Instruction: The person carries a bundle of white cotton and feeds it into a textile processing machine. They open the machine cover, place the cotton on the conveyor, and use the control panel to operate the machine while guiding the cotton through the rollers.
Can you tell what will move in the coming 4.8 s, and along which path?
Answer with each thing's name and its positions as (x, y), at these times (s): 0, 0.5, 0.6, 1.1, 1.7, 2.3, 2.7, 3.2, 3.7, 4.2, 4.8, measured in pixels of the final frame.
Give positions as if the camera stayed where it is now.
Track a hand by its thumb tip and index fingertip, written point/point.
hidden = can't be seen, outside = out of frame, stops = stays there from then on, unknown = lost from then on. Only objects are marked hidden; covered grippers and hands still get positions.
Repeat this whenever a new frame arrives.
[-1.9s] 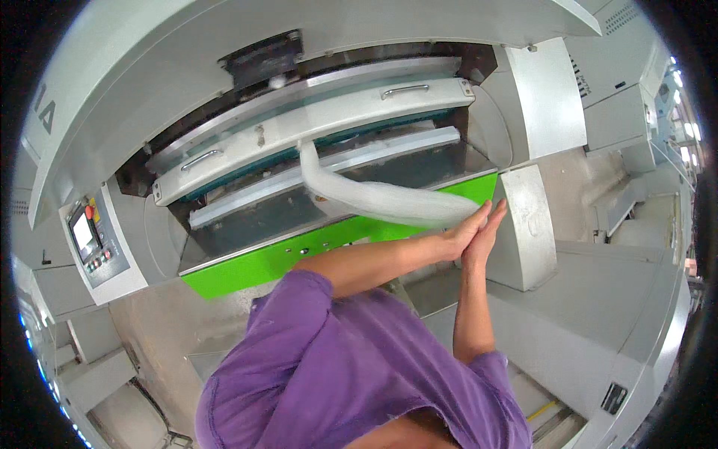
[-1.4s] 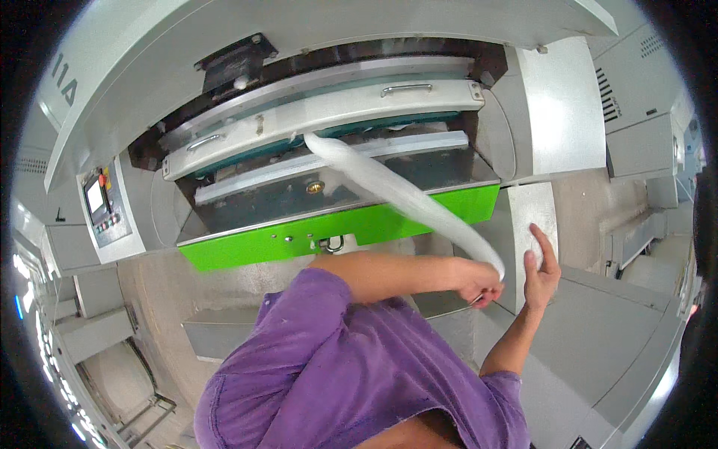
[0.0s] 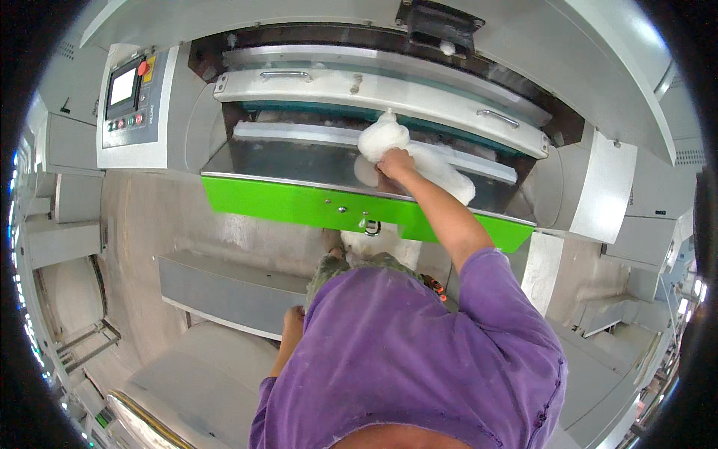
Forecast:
thick white cotton sliver: (409, 157) (388, 145) (386, 147) (350, 123) (411, 153) (384, 148) (384, 148) (384, 148) (376, 138) (383, 133) (386, 144)
left hand: (301, 311)/(302, 311) (282, 296)/(282, 299) (283, 298)/(283, 301) (284, 281)/(285, 285) (284, 272)/(284, 276) (285, 268)/(284, 272) (288, 262)/(288, 264) (291, 255)/(290, 260) (273, 298)/(272, 302) (317, 170)/(304, 155) (317, 176)/(308, 163)
right hand: (377, 164)/(389, 160) (395, 126)/(396, 116) (393, 128)/(391, 115) (378, 103)/(373, 96) (459, 176)/(463, 173) (611, 158)/(606, 163) (485, 181)/(487, 170) (398, 177)/(422, 156) (380, 151)/(385, 152) (371, 159)/(380, 154) (410, 172)/(413, 156)

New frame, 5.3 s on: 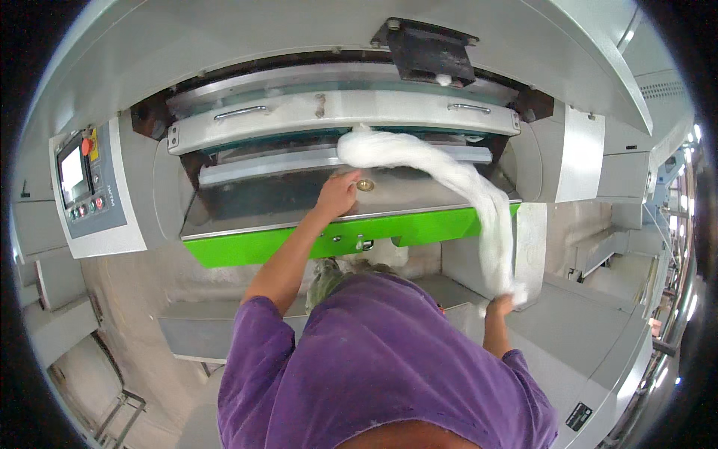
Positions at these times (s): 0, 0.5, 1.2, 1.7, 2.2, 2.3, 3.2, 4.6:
thick white cotton sliver: (454, 174) (456, 193) (442, 181) (439, 172) stops
left hand: (354, 186)/(359, 175) (376, 186)/(370, 180) (365, 188)/(359, 180) stops
right hand: (504, 292)/(505, 289) (468, 327)/(463, 328) (430, 264)/(439, 255) (352, 239)/(351, 232) (356, 233)/(356, 227) (356, 233)/(356, 227) (351, 237)/(347, 232) (360, 219)/(358, 217)

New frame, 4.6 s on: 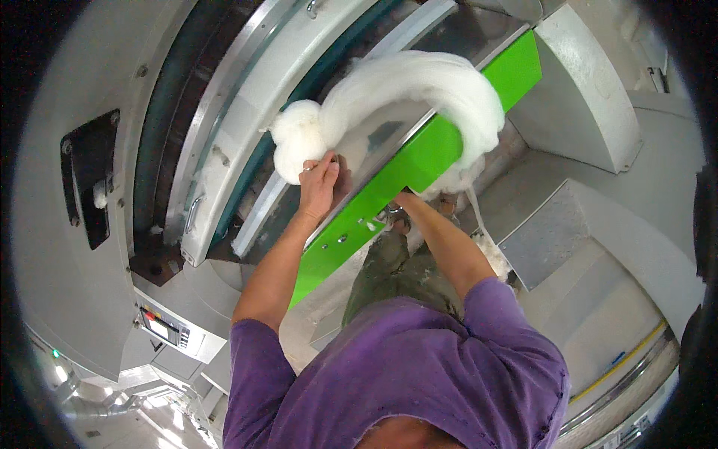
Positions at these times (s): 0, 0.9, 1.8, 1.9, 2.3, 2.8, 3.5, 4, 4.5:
thick white cotton sliver: (398, 76) (398, 76) (398, 76) (398, 76) (398, 76) (408, 69) (392, 109) (416, 127) (423, 141)
left hand: (334, 167)/(331, 154) (330, 167)/(325, 154) (333, 170)/(331, 157) (334, 168)/(329, 156) (315, 167)/(304, 154) (312, 155)/(266, 149) (376, 194)/(371, 180) (296, 155)/(262, 154) (462, 221)/(462, 202)
right hand: (382, 175)/(379, 175) (369, 179)/(368, 181) (422, 212)/(423, 219) (437, 213)/(435, 220) (387, 255)/(388, 254) (414, 192)/(416, 191) (491, 167)/(501, 162) (544, 205)/(542, 205) (455, 171)/(453, 152)

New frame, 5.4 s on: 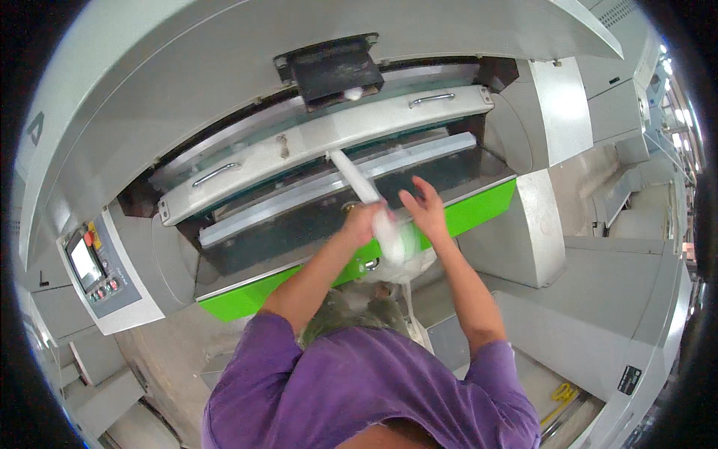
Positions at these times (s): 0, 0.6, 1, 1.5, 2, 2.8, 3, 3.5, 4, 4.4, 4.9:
thick white cotton sliver: (370, 202) (355, 193) (370, 190) (388, 203) (406, 201) (406, 182) (388, 188) (357, 180) (359, 177) (357, 178) (351, 178)
left hand: (383, 201)/(386, 204) (367, 197)/(381, 207) (404, 219)/(412, 210) (430, 220)/(447, 220) (500, 205)/(506, 206) (464, 243)/(458, 251) (404, 234)/(408, 242) (324, 345)/(326, 348) (337, 350)/(341, 351) (318, 341)/(322, 341) (329, 343)/(333, 340)
right hand: (404, 198)/(416, 183) (357, 258)/(365, 246) (425, 239)/(446, 217) (456, 221)/(441, 214) (514, 207)/(495, 199) (467, 247)/(454, 229) (425, 216)/(421, 211) (358, 181)/(357, 174) (340, 199)/(351, 194) (338, 190)/(350, 190) (333, 189)/(348, 188)

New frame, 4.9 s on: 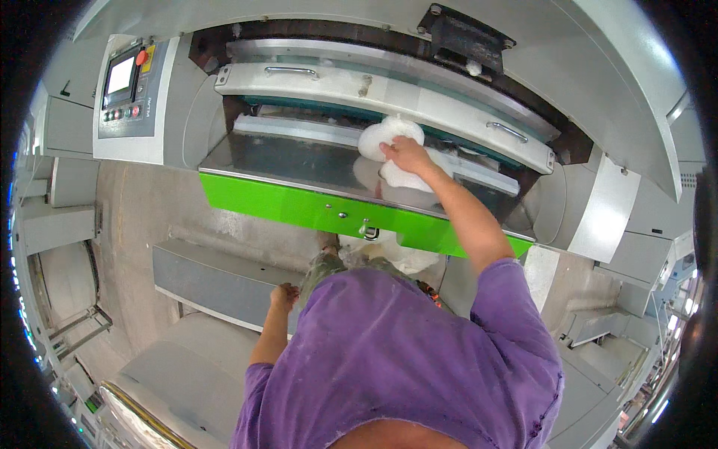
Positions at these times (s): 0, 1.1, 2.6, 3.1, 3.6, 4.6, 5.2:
thick white cotton sliver: (401, 152) (377, 140) (383, 145) (409, 155) (438, 163) (485, 188) (465, 202)
left hand: (287, 283)/(291, 283) (277, 276)/(281, 277) (279, 296)/(283, 295) (284, 259)/(284, 264) (285, 275)/(285, 279) (295, 278)/(296, 279) (319, 189)/(320, 180)
right hand: (382, 149)/(394, 158) (396, 109)/(395, 109) (378, 121)/(379, 120) (459, 143)/(463, 149) (507, 170)/(510, 174) (553, 216)/(552, 199) (520, 239)/(523, 232)

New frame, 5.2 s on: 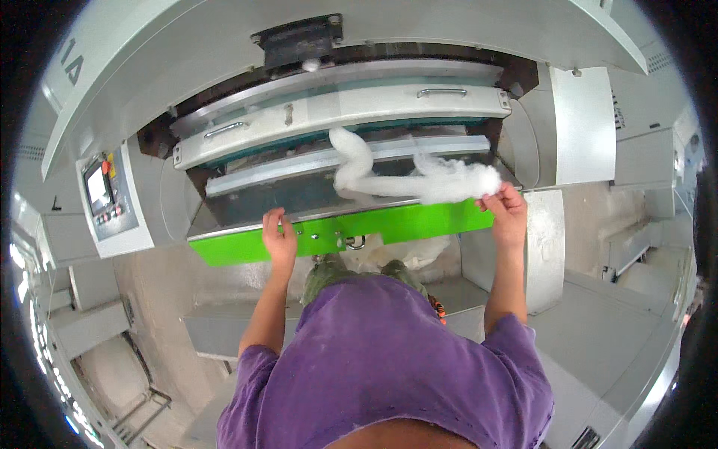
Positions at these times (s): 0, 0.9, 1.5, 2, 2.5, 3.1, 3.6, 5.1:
thick white cotton sliver: (409, 182) (343, 165) (343, 165) (343, 165) (341, 258) (325, 256) (326, 255) (311, 384)
fluffy off-white cotton clump: hidden (377, 339) (377, 339) (377, 339) (377, 339) (377, 339) (375, 324) hidden
left hand: (285, 221)/(284, 213) (304, 202)/(301, 191) (291, 272)/(292, 268) (247, 272)/(248, 269) (310, 264)/(306, 256) (303, 267)/(300, 267) (300, 275)/(299, 273) (329, 390)/(335, 398)
right hand: (485, 196)/(485, 187) (378, 267)/(381, 265) (369, 307)/(378, 310) (343, 230)/(366, 224) (305, 261)/(308, 262) (379, 356)/(377, 372) (373, 328)/(376, 333) (332, 397)/(345, 392)

